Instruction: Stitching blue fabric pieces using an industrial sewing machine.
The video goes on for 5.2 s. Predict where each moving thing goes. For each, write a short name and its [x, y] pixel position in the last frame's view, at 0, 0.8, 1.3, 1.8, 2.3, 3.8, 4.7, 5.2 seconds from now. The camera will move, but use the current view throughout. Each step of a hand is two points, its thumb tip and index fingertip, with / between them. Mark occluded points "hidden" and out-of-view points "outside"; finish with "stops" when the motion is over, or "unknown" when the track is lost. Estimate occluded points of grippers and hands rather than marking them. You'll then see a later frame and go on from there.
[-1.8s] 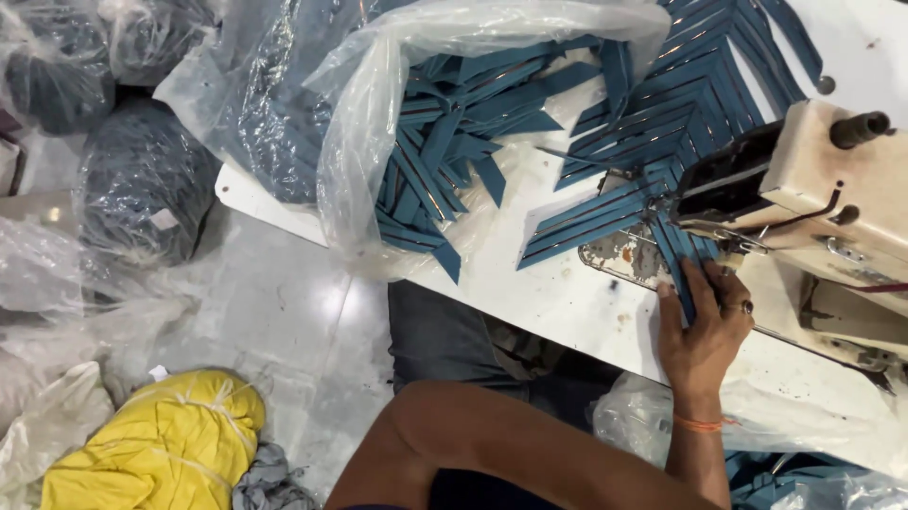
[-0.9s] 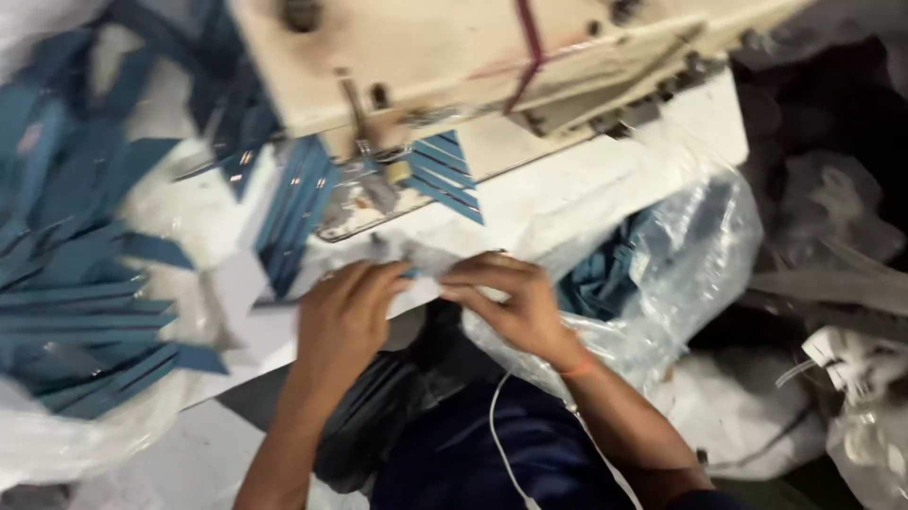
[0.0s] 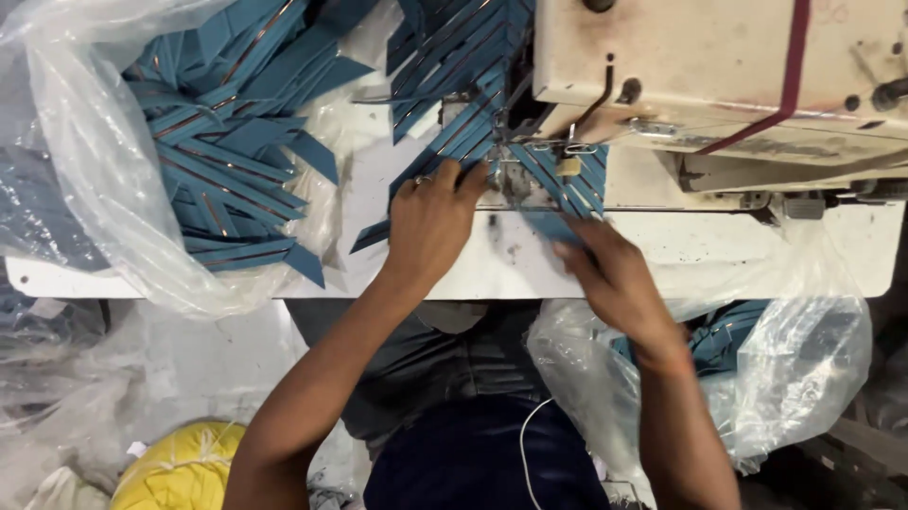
chevron chain of stitched blue strips: [468, 71] [468, 71] [459, 50] [461, 43] [476, 65] [476, 65] [468, 70] [454, 69]
blue fabric strip: [383, 229] [395, 225] [396, 219] [397, 207] hidden hidden hidden hidden
blue fabric strip: [550, 227] [516, 174] [511, 164] [510, 154] [573, 201] hidden hidden hidden
left hand: [479, 191]/[482, 167] [477, 184]/[484, 151] [473, 180]/[480, 141] [472, 167]/[480, 127] [457, 155]/[461, 129] [470, 205]/[479, 165] [475, 189]/[481, 149] [480, 176]/[480, 137]
right hand: [563, 251]/[563, 221] [522, 194]/[525, 163] [517, 187]/[517, 156] [516, 171]/[516, 149] [604, 213]/[617, 181] [529, 211]/[526, 180] [529, 177]/[522, 157] [534, 158]/[534, 152]

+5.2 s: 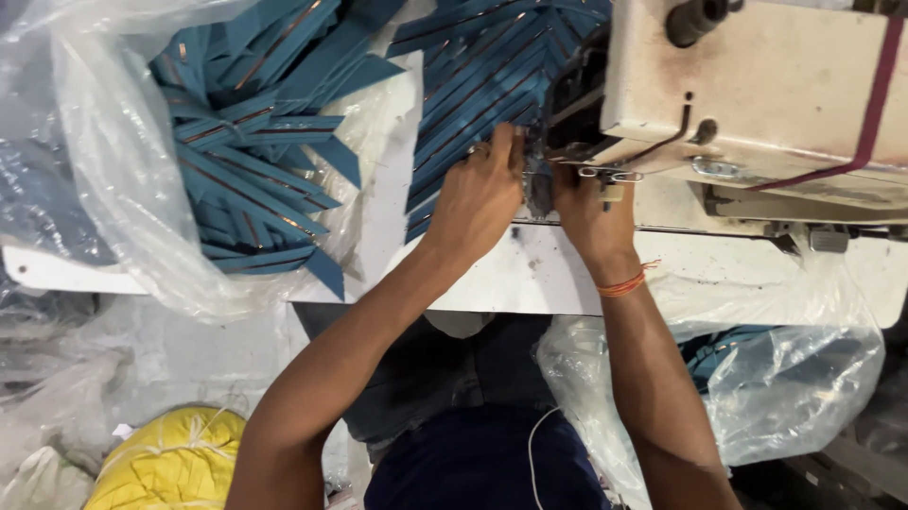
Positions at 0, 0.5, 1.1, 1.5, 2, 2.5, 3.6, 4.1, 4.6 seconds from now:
chevron chain of stitched blue strips: [504, 64] [500, 106] stops
blue fabric strip: [423, 224] [468, 213] [468, 213] hidden hidden hidden hidden hidden hidden
blue fabric strip: [543, 177] [585, 202] stops
blue fabric strip: hidden hidden [464, 167] [482, 225] [481, 252] [381, 242] [520, 273] [518, 301] [508, 285]
blue fabric strip: hidden hidden hidden [652, 325] [566, 268] [546, 219] [567, 274] [567, 278] [567, 283]
left hand: [502, 173]/[507, 134] [264, 173]/[282, 143] [458, 159]/[459, 129] [465, 173]/[472, 142] [484, 213]/[488, 175] [464, 171]/[472, 160] [513, 281]/[510, 251] [511, 302]/[514, 288] [504, 291]/[507, 285]
right hand: [559, 158]/[560, 153] [683, 379]/[675, 367] [732, 401]/[731, 389] [659, 345]/[662, 301] [555, 282]/[566, 238] [537, 229]/[547, 197] [541, 262]/[532, 254] [549, 267]/[532, 272] [535, 279]/[529, 265]

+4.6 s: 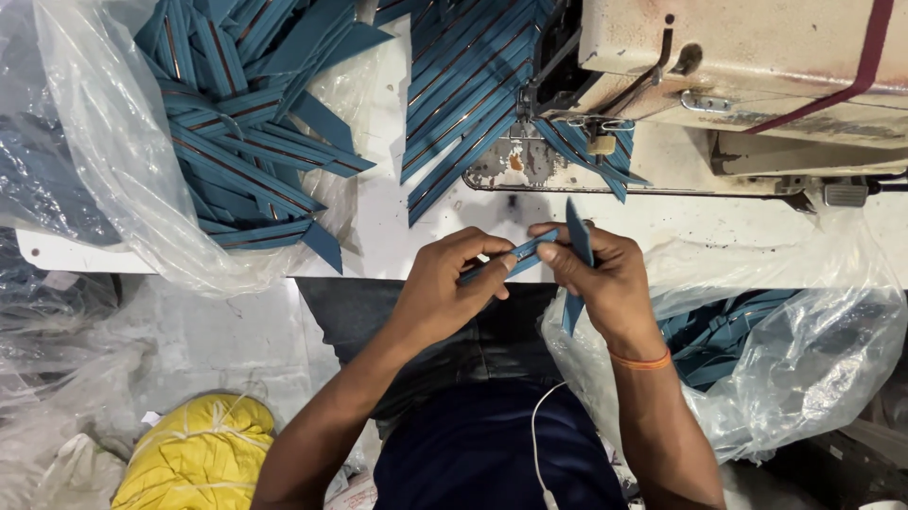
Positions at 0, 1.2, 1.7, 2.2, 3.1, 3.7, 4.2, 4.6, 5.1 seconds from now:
blue fabric strip: [516, 258] [521, 256] [396, 257] [297, 29] hidden hidden hidden hidden hidden
blue fabric strip: [579, 255] [585, 266] [600, 245] [613, 232] [592, 233] [588, 220] [586, 216] [571, 242] [613, 247]
blue fabric strip: hidden hidden hidden hidden hidden hidden [313, 17] [493, 239] [501, 255]
left hand: [512, 263]/[516, 258] [515, 266]/[515, 248] [399, 252]/[395, 230] [319, 177]/[321, 173] [358, 162]/[346, 130] [283, 105]/[280, 60] [290, 49]/[293, 46] [440, 264]/[452, 255] [442, 287]/[456, 272]
right hand: [545, 251]/[539, 237] [550, 258]/[544, 256] [566, 234]/[563, 216] [569, 226]/[565, 210] [570, 250]/[586, 195] [567, 238]/[576, 193] [567, 234]/[577, 188] [537, 259]/[552, 237] [563, 253]/[599, 173]

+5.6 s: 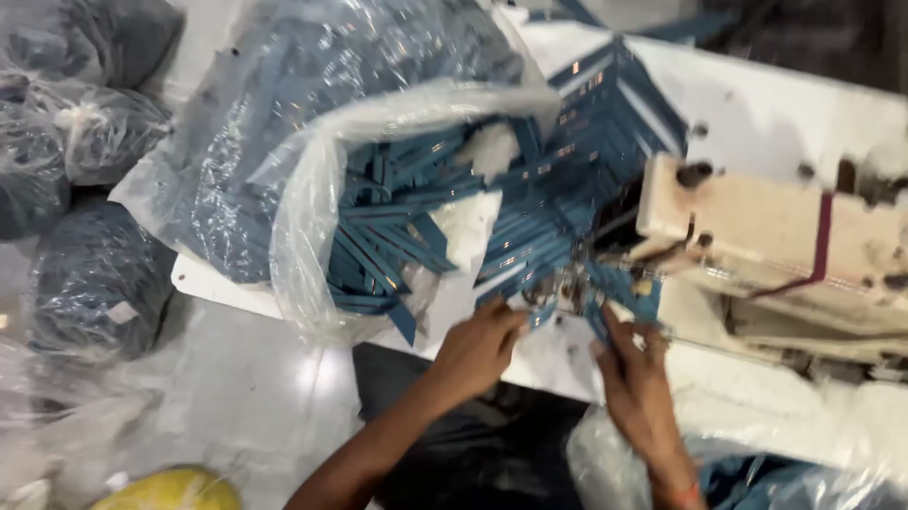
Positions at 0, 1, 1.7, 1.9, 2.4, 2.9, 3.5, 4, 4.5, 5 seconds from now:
chevron chain of stitched blue strips: [589, 163] [589, 163] [591, 186] [592, 185] [593, 200] [648, 268] [648, 268] [648, 268] [648, 268] [579, 216]
blue fabric strip: [597, 320] [583, 283] [578, 280] [579, 283] [596, 291] [649, 337] [649, 337] hidden hidden hidden
blue fabric strip: [536, 316] [482, 321] [479, 320] [480, 318] [483, 313] [515, 315] hidden hidden hidden hidden
blue fabric strip: hidden hidden hidden hidden hidden [446, 226] [567, 310] [483, 337] stops
blue fabric strip: hidden hidden hidden hidden hidden hidden [748, 476] [608, 311] [610, 310] [613, 306]
left hand: [519, 331]/[529, 318] [558, 295]/[558, 273] [546, 294]/[556, 267] [545, 291]/[557, 263] [558, 291]/[556, 263] [435, 257]/[442, 240] [564, 324]/[570, 308] [560, 311]/[562, 281] [551, 306]/[558, 279] [542, 301]/[553, 274]
right hand: [595, 351]/[609, 309] [585, 304]/[589, 278] [582, 300]/[584, 273] [582, 295]/[585, 282] [597, 307]/[603, 292] [659, 468]/[668, 465] [747, 481]/[764, 475] [593, 318]/[587, 293] [584, 316]/[590, 294] [586, 312]/[590, 288]

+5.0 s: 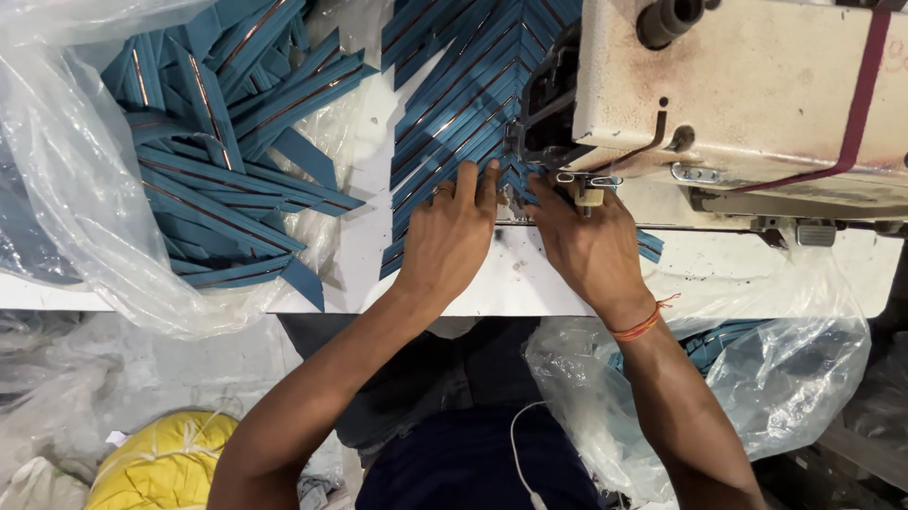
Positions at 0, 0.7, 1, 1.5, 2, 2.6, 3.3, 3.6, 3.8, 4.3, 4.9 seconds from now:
chevron chain of stitched blue strips: [480, 74] [486, 68] [482, 66] [482, 66] [482, 66] [491, 68] [493, 140] [493, 140] [493, 140] [493, 140] [480, 91]
blue fabric strip: [396, 255] [403, 241] [446, 182] hidden hidden hidden hidden hidden hidden hidden hidden
blue fabric strip: [567, 198] [560, 194] [550, 188] hidden hidden hidden hidden hidden hidden hidden hidden
blue fabric strip: hidden hidden hidden [345, 244] [400, 254] [399, 244] [431, 220] [431, 220] [431, 220] hidden hidden
blue fabric strip: hidden hidden hidden [545, 193] [547, 193] [558, 185] [564, 230] [564, 230] [564, 230] hidden hidden
blue fabric strip: hidden hidden hidden hidden hidden hidden hidden [318, 93] [398, 181] [391, 258] [398, 251]
blue fabric strip: hidden hidden hidden hidden hidden hidden hidden hidden [711, 349] [551, 209] [543, 194]
left hand: [474, 204]/[485, 164] [489, 190]/[491, 140] [406, 126]/[393, 96] [466, 203]/[481, 176] [484, 204]/[493, 164] [481, 193]/[498, 149] [281, 145]/[265, 105] [319, 147]/[309, 117] [407, 206]/[424, 173] [499, 212]/[495, 177] [483, 204]/[491, 161]
right hand: [532, 211]/[535, 178] [530, 192]/[538, 172] [572, 201]/[572, 176] [535, 218]/[531, 178] [530, 212]/[529, 176] [536, 197]/[533, 171] [670, 338]/[668, 331] [659, 326]/[670, 325] [701, 357]/[706, 369] [529, 226]/[526, 191] [523, 207]/[528, 179]

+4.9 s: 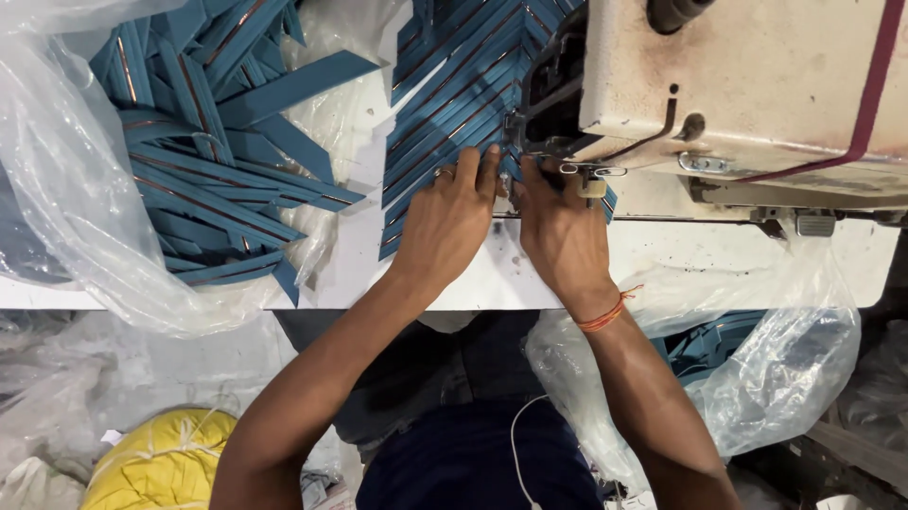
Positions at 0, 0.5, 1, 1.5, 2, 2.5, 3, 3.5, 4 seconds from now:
chevron chain of stitched blue strips: [475, 68] [480, 78] [482, 105] [482, 105] [482, 105] [482, 105] [483, 74] [457, 103] [457, 103]
blue fabric strip: [396, 238] [395, 222] [430, 206] hidden hidden hidden hidden hidden hidden
blue fabric strip: [542, 177] [554, 174] [571, 215] [571, 215] hidden hidden hidden hidden hidden
blue fabric strip: [298, 86] [298, 86] [299, 93] [444, 188] [428, 215] stops
blue fabric strip: hidden hidden hidden [653, 267] [550, 187] [546, 191] [552, 184] [559, 209] [559, 209]
blue fabric strip: hidden hidden [311, 197] [311, 197] [311, 197] [311, 197] [311, 197] [305, 206] [343, 175]
left hand: [480, 188]/[489, 145] [482, 176]/[492, 130] [273, 155]/[268, 123] [433, 216]/[477, 167] [464, 214]/[491, 170] [467, 206]/[488, 158] [475, 191]/[490, 145] [290, 207]/[286, 178] [319, 203]/[325, 180]
right hand: [522, 191]/[527, 161] [526, 175]/[528, 160] [651, 332]/[669, 328] [684, 313]/[679, 294] [534, 204]/[530, 170] [535, 183]/[534, 164] [530, 168]/[540, 165] [747, 277]/[743, 273] [635, 326]/[635, 316]

